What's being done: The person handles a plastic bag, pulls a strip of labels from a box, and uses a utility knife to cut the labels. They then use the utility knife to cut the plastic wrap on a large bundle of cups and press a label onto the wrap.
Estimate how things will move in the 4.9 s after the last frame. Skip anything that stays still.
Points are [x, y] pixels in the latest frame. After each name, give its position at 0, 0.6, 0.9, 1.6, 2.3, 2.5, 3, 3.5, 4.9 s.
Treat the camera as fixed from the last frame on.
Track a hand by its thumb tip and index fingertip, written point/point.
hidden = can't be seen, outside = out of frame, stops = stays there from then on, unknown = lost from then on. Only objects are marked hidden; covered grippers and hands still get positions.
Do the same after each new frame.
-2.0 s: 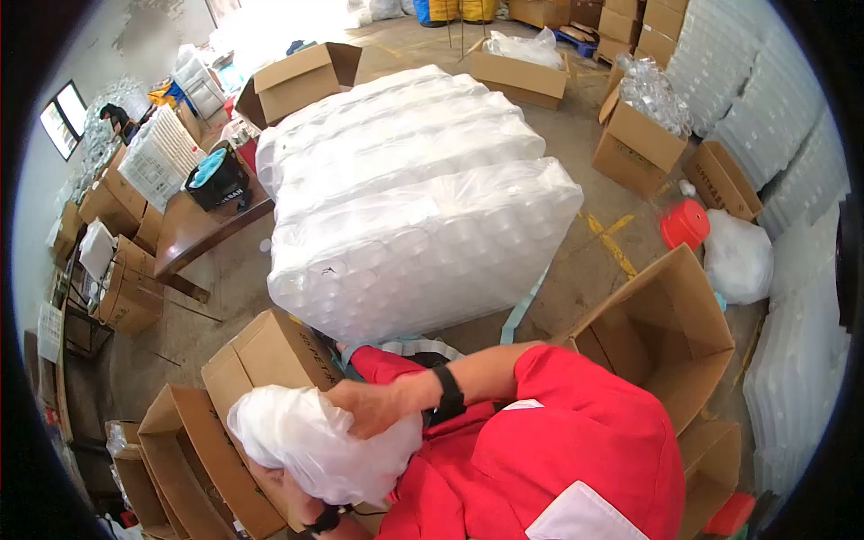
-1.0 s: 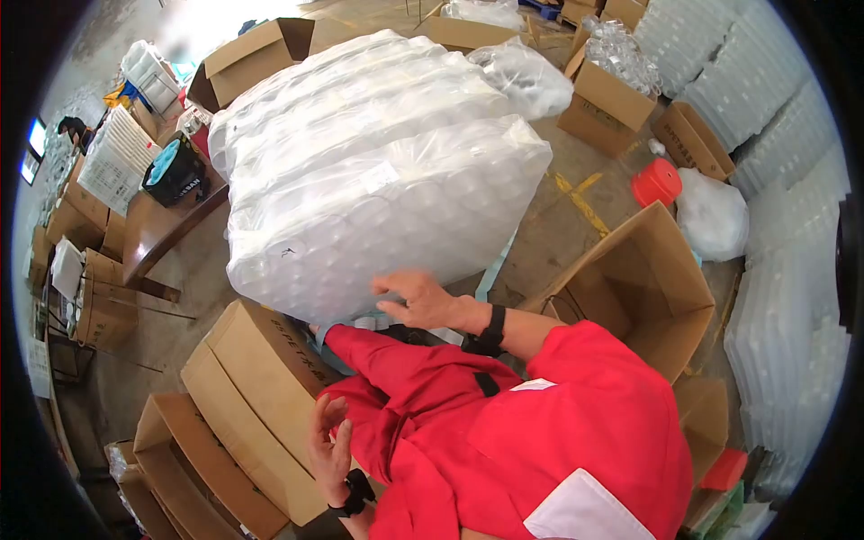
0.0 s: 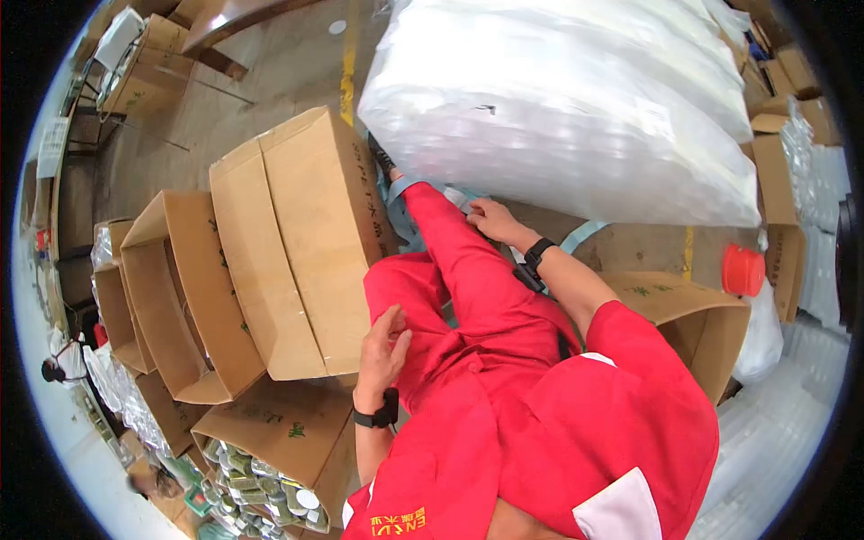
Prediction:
blue strip of white labels: [459, 201] [464, 198] [474, 206] [427, 207] [426, 330] [387, 380] [353, 400] [335, 426] [455, 354]
left hand: [409, 334]/[398, 308] [405, 212]/[400, 205] [405, 208]/[398, 190] [404, 254]/[386, 216] [304, 363]/[250, 346] [257, 401]/[226, 392] [277, 435]/[262, 444] [243, 469]/[229, 472] [389, 330]/[378, 313]
right hand: [469, 218]/[472, 207] [438, 230]/[434, 211] [437, 226]/[433, 208] [445, 227]/[445, 173] [462, 315]/[452, 302] [443, 346]/[417, 331] [423, 359]/[397, 345] [421, 361]/[393, 351] [485, 343]/[487, 323]

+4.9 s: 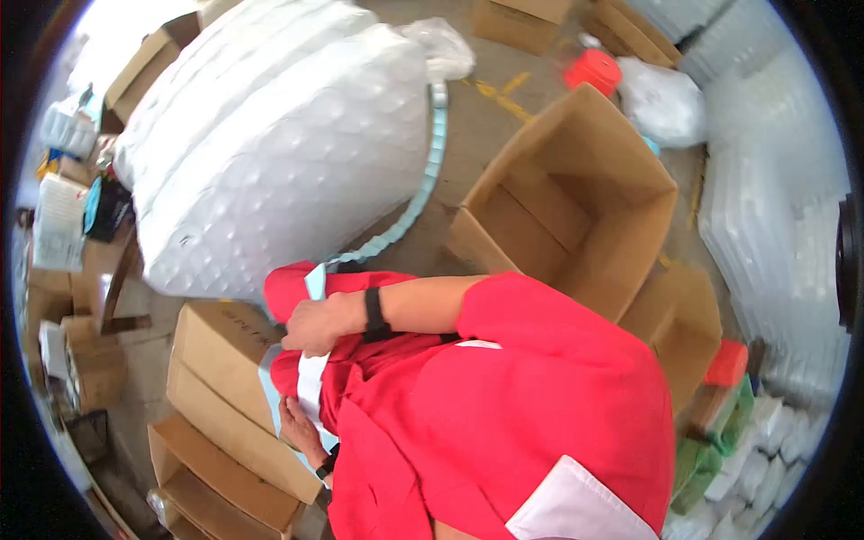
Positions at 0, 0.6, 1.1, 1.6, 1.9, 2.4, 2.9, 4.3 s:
blue strip of white labels: [311, 381] [327, 366] [332, 356] [339, 345] [328, 339] stops
left hand: [289, 400]/[284, 396] [300, 416]/[299, 414] [299, 420]/[300, 417] [300, 421]/[295, 419] [288, 414]/[282, 412] [297, 423]/[289, 423] outside outside
right hand: [313, 357]/[305, 343] [312, 323]/[291, 329] [309, 320]/[290, 323] [273, 300]/[248, 290] [206, 168]/[187, 154] [220, 167]/[208, 148] [220, 160]/[211, 147] [197, 212]/[182, 193]

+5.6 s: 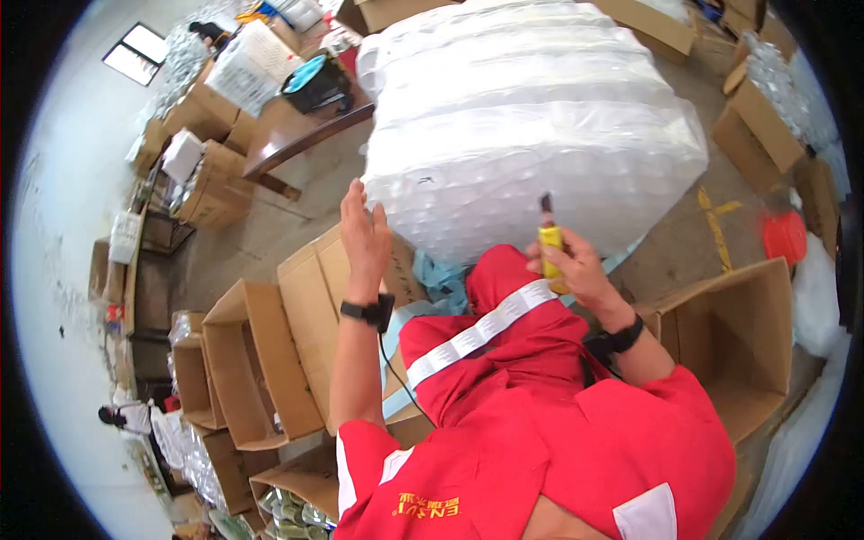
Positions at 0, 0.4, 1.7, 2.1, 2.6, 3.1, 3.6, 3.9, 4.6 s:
yellow utility knife: [551, 247] [565, 268] [470, 153] [478, 150] [479, 150] [474, 155] stops
left hand: [382, 206]/[364, 182] [367, 190]/[361, 189] [372, 249]/[369, 249] [369, 242]/[360, 219] [370, 240]/[366, 226] [368, 231]/[367, 216] [371, 227]/[371, 216] [396, 210]/[395, 190] [404, 207]/[403, 197]
right hand: [545, 248]/[536, 241] [560, 264]/[554, 260] [445, 145]/[447, 152] [448, 144]/[447, 151] [447, 144]/[447, 150] [452, 144]/[449, 151] stops

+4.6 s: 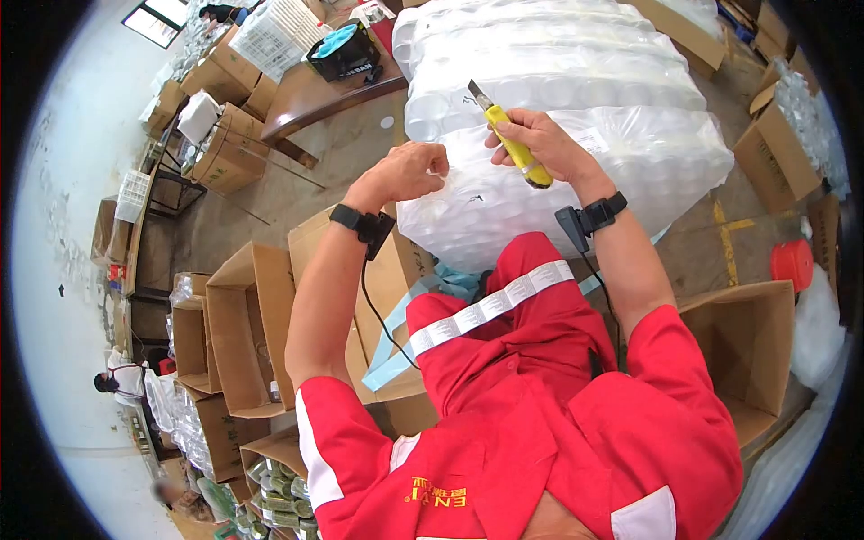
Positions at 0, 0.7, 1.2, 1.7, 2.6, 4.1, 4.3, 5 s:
yellow utility knife: [510, 138] [510, 139] [509, 141] [482, 219] [476, 223] [488, 233] stops
plastic-wrapped bundle of clear cups: [560, 186] [560, 184] [559, 189] [540, 194] [539, 199] [541, 199] [541, 201] [536, 204]
left hand: [437, 180]/[437, 171] [454, 183]/[449, 180] [429, 178]/[429, 169] [429, 184]/[424, 173] [432, 196]/[427, 185] [427, 188]/[427, 181] [428, 187]/[426, 184] [431, 190]/[428, 190]
right hand: [498, 123]/[489, 129] [497, 123]/[489, 131] [493, 125]/[488, 132] [455, 198]/[455, 208] [454, 195]/[453, 213] [471, 207]/[465, 214] [469, 208]/[462, 200] [462, 215]/[456, 204]

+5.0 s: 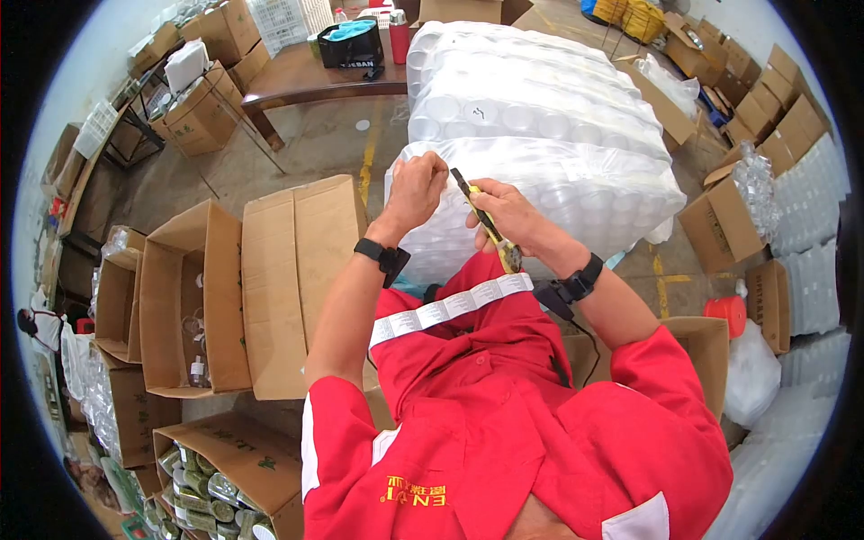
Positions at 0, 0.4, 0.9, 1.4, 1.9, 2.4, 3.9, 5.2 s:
yellow utility knife: [486, 221] [483, 219] [483, 225] [484, 231] [489, 239] [483, 234] [490, 251] [634, 239]
plastic-wrapped bundle of clear cups: [535, 205] [536, 205] [538, 206] [542, 208] [544, 207] [544, 205] [549, 201] [561, 196]
left hand: [444, 173]/[440, 173] [444, 174]/[441, 176] [443, 174]/[442, 173] [443, 174]/[439, 174] [438, 171]/[433, 173] [432, 167]/[430, 169] [418, 172]/[412, 163] [403, 126]/[396, 119]
right hand: [476, 197]/[464, 191] [470, 194]/[459, 190] [473, 201]/[459, 194] [476, 205]/[462, 196] [481, 213]/[468, 203] [477, 212]/[464, 199] [484, 230]/[472, 213] [638, 222]/[632, 214]

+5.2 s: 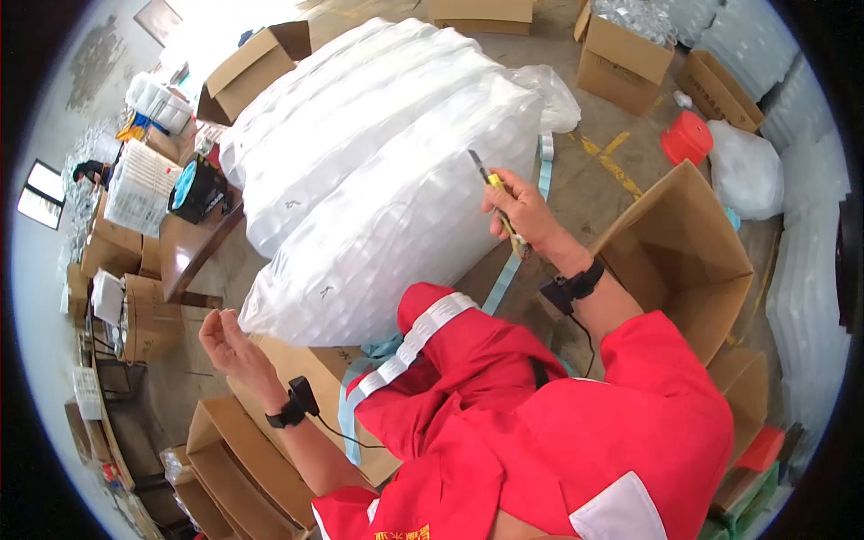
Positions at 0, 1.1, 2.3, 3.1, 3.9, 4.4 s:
yellow utility knife: [501, 205] [556, 120] [539, 106] [536, 121] [555, 127] [557, 153]
plastic-wrapped bundle of clear cups: [398, 227] [405, 200] [420, 198] [415, 211] stops
left hand: [226, 314]/[219, 311] [500, 104]/[485, 98] [501, 111]/[498, 111] [513, 137]/[510, 124] [511, 126]/[510, 128] [511, 125]/[507, 125]
right hand: [488, 189]/[483, 177] [551, 123]/[547, 111] [528, 94]/[524, 94] [514, 100]/[514, 105] [537, 112]/[541, 106] [541, 140]/[549, 143]

